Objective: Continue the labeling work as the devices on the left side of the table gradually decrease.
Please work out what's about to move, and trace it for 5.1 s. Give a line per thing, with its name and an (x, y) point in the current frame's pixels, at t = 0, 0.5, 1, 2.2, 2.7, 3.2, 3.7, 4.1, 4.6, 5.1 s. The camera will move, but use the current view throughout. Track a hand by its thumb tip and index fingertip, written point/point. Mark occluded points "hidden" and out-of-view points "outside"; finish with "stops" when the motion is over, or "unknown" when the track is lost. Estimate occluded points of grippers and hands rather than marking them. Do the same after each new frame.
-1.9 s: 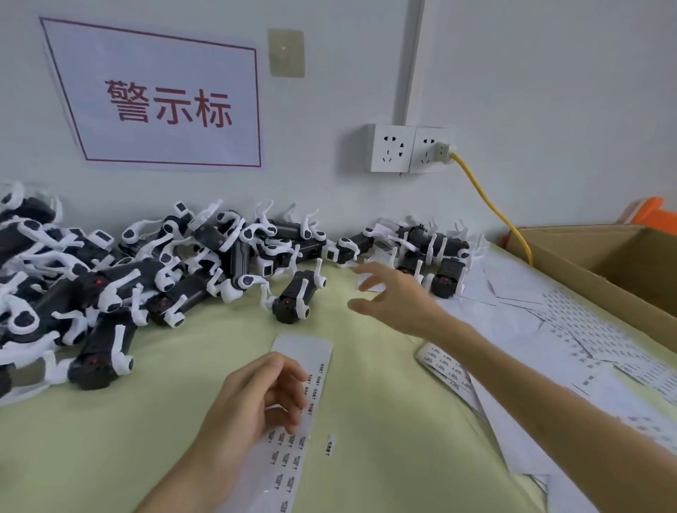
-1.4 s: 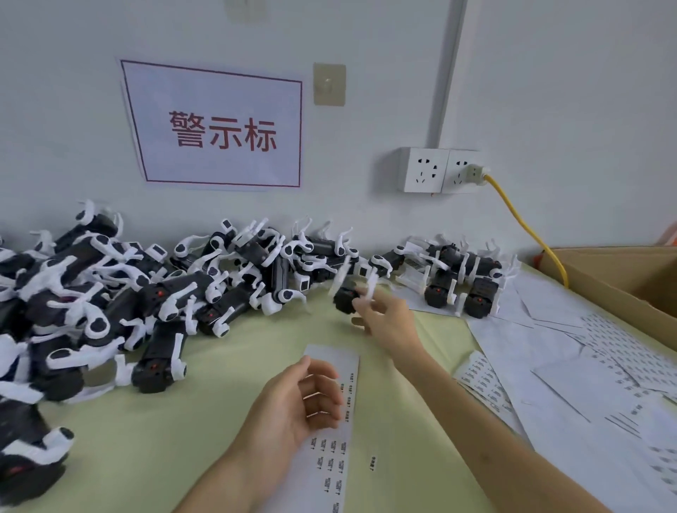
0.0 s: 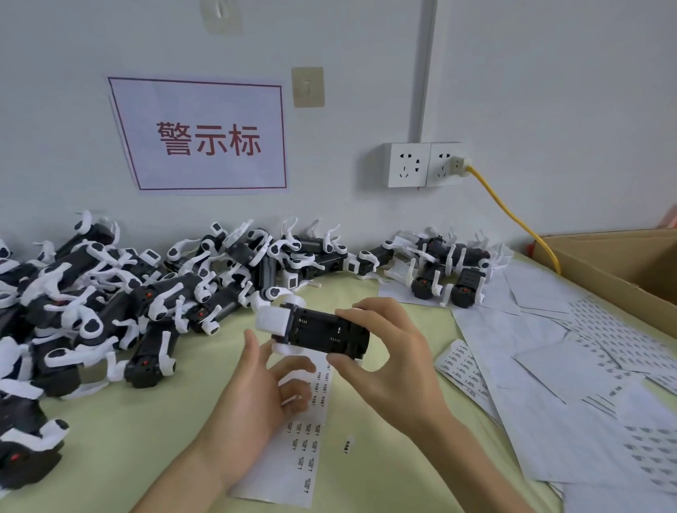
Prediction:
black and white robot dog toy: (317, 330) (312, 345) (260, 351) (245, 353) (263, 360) (263, 361) (273, 366) stops
white sticker label sheet: (294, 428) (294, 428) (294, 428) (329, 380) (327, 380) (319, 392) (323, 388) stops
left hand: (258, 321)/(308, 347) (266, 332)/(334, 338) (238, 322)/(291, 336) (261, 334)/(261, 364) (273, 362)/(311, 355) (277, 360)/(310, 351) (286, 367)/(319, 356) stops
right hand: (333, 354)/(337, 311) (332, 358)/(306, 320) (330, 352)/(313, 321) (350, 347)/(348, 322) (347, 345)/(335, 335) (331, 358)/(330, 350) (336, 357)/(337, 365) (348, 341)/(344, 351) (340, 353)/(341, 360) (338, 350)/(341, 357)

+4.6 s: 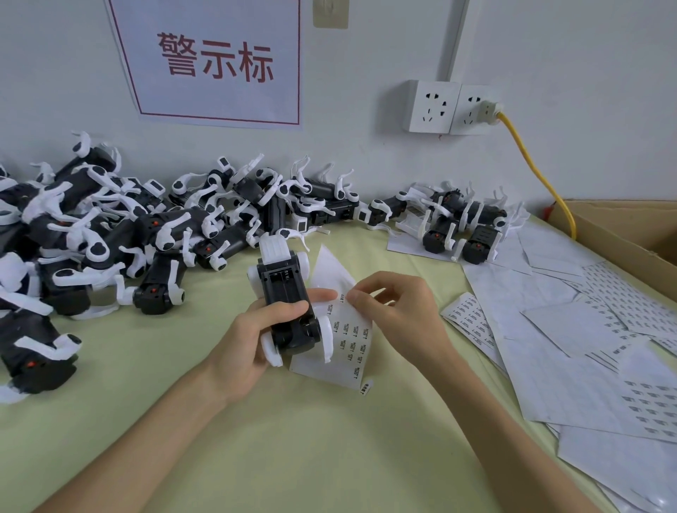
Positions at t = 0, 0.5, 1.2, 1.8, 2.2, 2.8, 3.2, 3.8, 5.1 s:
black and white robot dog toy: (287, 301) (284, 298) (247, 276) (288, 297) (284, 295) (287, 296) (284, 295) (268, 291) (286, 270)
left hand: (304, 303)/(333, 294) (301, 300)/(333, 293) (275, 280)/(285, 272) (315, 311)/(323, 314) (306, 305)/(320, 309) (314, 310)/(321, 314) (309, 304)/(321, 312) (277, 276)/(298, 286) (300, 276)/(335, 272)
right hand: (350, 293)/(351, 300) (349, 290)/(351, 296) (385, 278)/(379, 259) (351, 307)/(346, 275) (346, 298)/(349, 264) (357, 305)/(343, 270) (361, 305)/(343, 272) (343, 296)/(343, 293) (323, 308)/(352, 255)

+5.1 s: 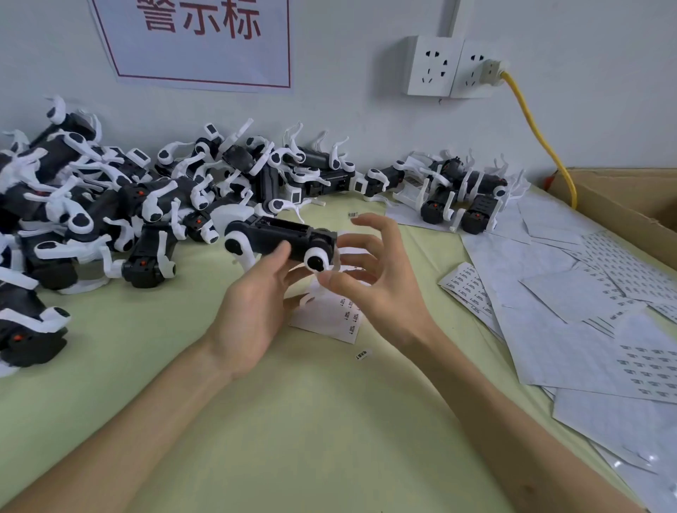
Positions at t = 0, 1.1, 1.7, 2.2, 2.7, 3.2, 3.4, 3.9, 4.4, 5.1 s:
black and white robot dog toy: (279, 238) (307, 270) (311, 271) stops
left hand: (294, 244)/(330, 240) (306, 265)/(323, 273) (308, 260)/(336, 258) (311, 264)/(336, 252) (313, 269)/(335, 251) stops
right hand: (318, 277)/(348, 222) (364, 240)/(371, 230) (341, 253)/(341, 264) stops

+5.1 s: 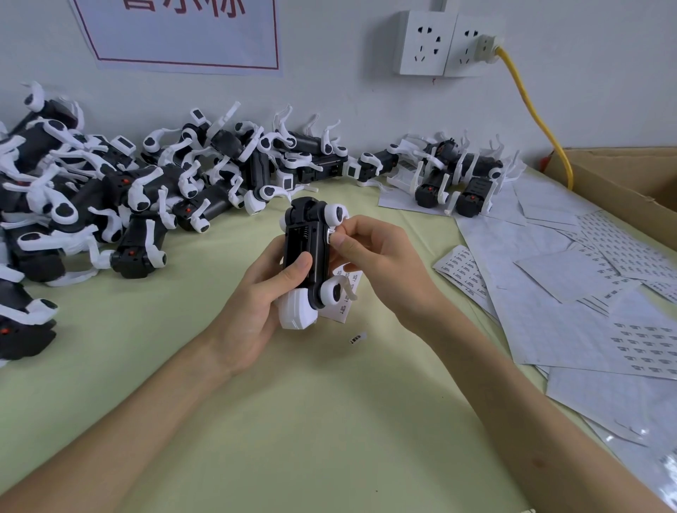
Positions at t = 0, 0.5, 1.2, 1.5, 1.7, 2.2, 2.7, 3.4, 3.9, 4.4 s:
black and white robot dog toy: (307, 259) (303, 258) (307, 281) (307, 288) (306, 289) (308, 291) (311, 289) (313, 284) (318, 286) (362, 217)
left hand: (307, 254)/(324, 235) (303, 252)/(330, 240) (312, 250)/(342, 271) (322, 254)/(343, 289) (322, 258)/(342, 284) (318, 256)/(343, 288) (323, 276)/(341, 287) (313, 285)/(344, 287) (309, 252)/(340, 283) (263, 232)/(296, 237)
right hand: (334, 237)/(331, 251) (330, 229)/(363, 268) (340, 210)/(353, 250) (335, 220)/(348, 260) (335, 222)/(347, 261) (336, 222)/(342, 264) (339, 221)/(336, 262) (343, 221)/(345, 256) (355, 251)/(346, 254) (400, 206)/(379, 219)

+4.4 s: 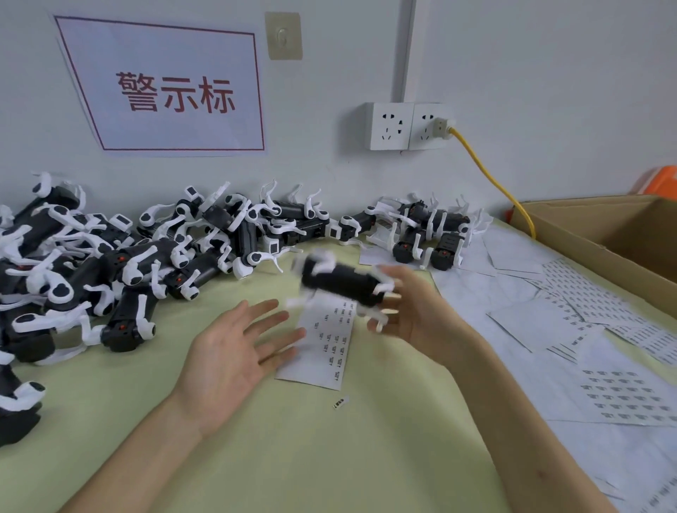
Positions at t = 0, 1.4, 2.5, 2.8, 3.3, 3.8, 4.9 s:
black and white robot dog toy: (222, 214) (222, 214) (269, 259) (296, 229) (279, 278) (255, 288) (270, 314)
black and white robot dog toy: (244, 239) hidden (321, 289) (342, 264) (346, 255) stops
left hand: (249, 302)/(281, 304) (298, 331)/(313, 352) (308, 349)/(325, 329) (320, 368)/(340, 367) (299, 320)/(306, 306) (235, 280)/(280, 281) (270, 301)/(295, 310)
right hand: (374, 272)/(357, 282) (182, 225)/(231, 171) (268, 255)/(285, 241) (302, 209)/(324, 207) (314, 277)/(331, 303) (299, 325)/(313, 340) (278, 339)/(269, 293)

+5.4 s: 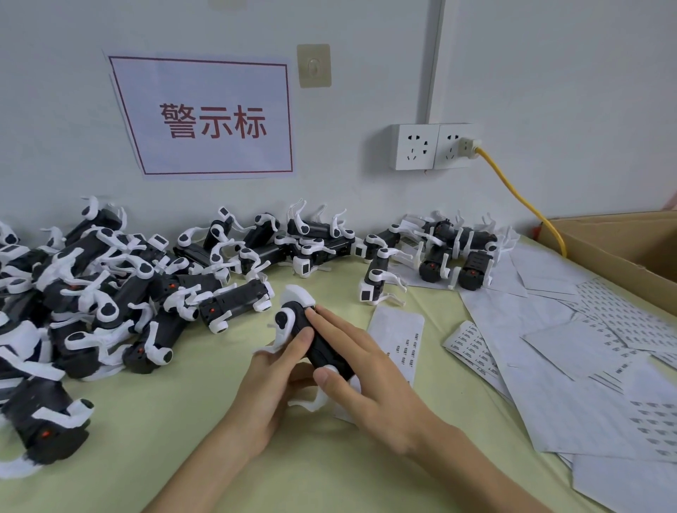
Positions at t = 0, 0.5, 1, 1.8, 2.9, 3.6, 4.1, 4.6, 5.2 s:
white sticker label sheet: (391, 354) (391, 354) (391, 354) (373, 370) (364, 391) (371, 388) (367, 381) (359, 370) (363, 393)
black and white robot dog toy: (315, 338) (315, 339) (301, 334) (294, 355) (311, 370) (324, 377) stops
left hand: (317, 327)/(333, 335) (313, 327)/(331, 334) (289, 318)/(325, 343) (308, 334)/(313, 346) (330, 357)/(341, 355) (343, 377)/(358, 372) (340, 373)/(362, 358) (340, 375)/(359, 349) (332, 364)/(362, 349)
right hand: (317, 368)/(309, 311) (317, 367)/(308, 311) (330, 346)/(327, 344) (379, 341)/(367, 304) (354, 360)/(351, 343) (361, 345)/(365, 352) (369, 334)/(367, 315) (366, 344)/(362, 319) (364, 343)/(359, 345)

